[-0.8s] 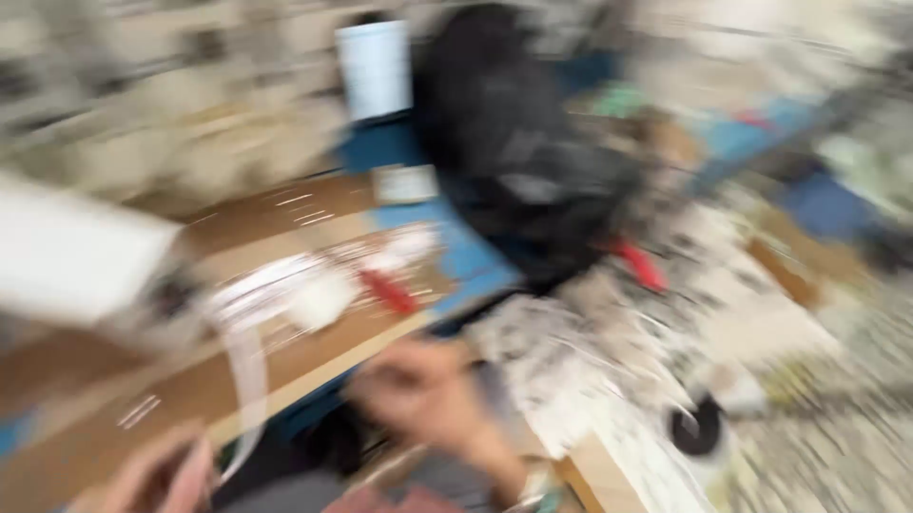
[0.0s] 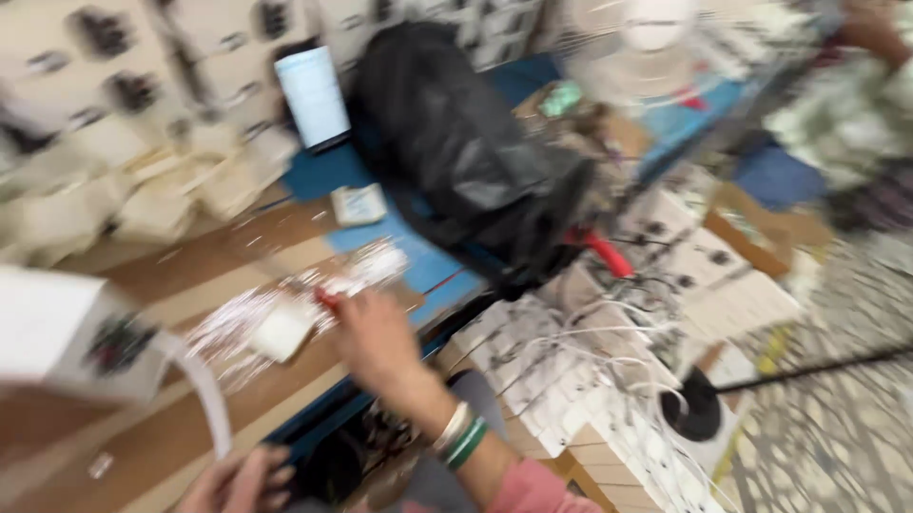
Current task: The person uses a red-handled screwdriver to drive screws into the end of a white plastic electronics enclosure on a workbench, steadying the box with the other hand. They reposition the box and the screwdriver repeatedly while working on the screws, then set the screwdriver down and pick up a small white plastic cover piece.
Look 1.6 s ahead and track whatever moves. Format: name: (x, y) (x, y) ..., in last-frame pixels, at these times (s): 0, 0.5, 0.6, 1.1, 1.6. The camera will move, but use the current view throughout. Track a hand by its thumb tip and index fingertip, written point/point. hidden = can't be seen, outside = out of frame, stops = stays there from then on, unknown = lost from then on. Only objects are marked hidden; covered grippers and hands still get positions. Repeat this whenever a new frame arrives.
red-handled screwdriver: (317, 294) (333, 304) (345, 311) (335, 451) (329, 451)
right hand: (340, 331)/(346, 307) (372, 345)/(363, 327) (379, 356)/(361, 335) (370, 485)/(360, 445) (373, 484)/(361, 444)

